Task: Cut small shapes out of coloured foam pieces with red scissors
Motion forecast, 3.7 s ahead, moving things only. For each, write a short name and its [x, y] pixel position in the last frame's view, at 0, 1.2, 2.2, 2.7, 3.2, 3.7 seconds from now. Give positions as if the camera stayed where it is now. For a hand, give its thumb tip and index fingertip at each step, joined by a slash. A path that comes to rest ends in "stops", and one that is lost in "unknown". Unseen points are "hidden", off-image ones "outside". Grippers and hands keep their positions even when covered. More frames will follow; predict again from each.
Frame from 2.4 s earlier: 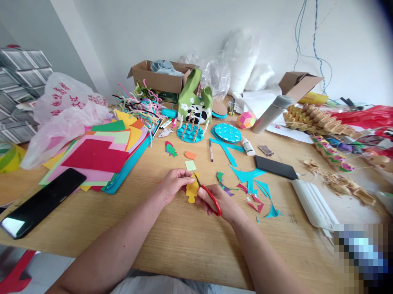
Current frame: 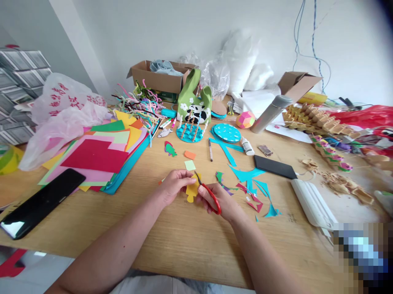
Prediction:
red-handled scissors: [208, 192] [217, 183] [207, 192] stops
small yellow foam piece: [192, 189] [196, 188] [182, 165] [186, 168] stops
left hand: [200, 180]/[196, 181] [199, 186]/[196, 185] [192, 169]/[189, 169] [195, 173]/[194, 173] stops
right hand: [193, 189]/[199, 203] [202, 177]/[208, 189] [195, 182]/[196, 200] [193, 184]/[197, 205] stops

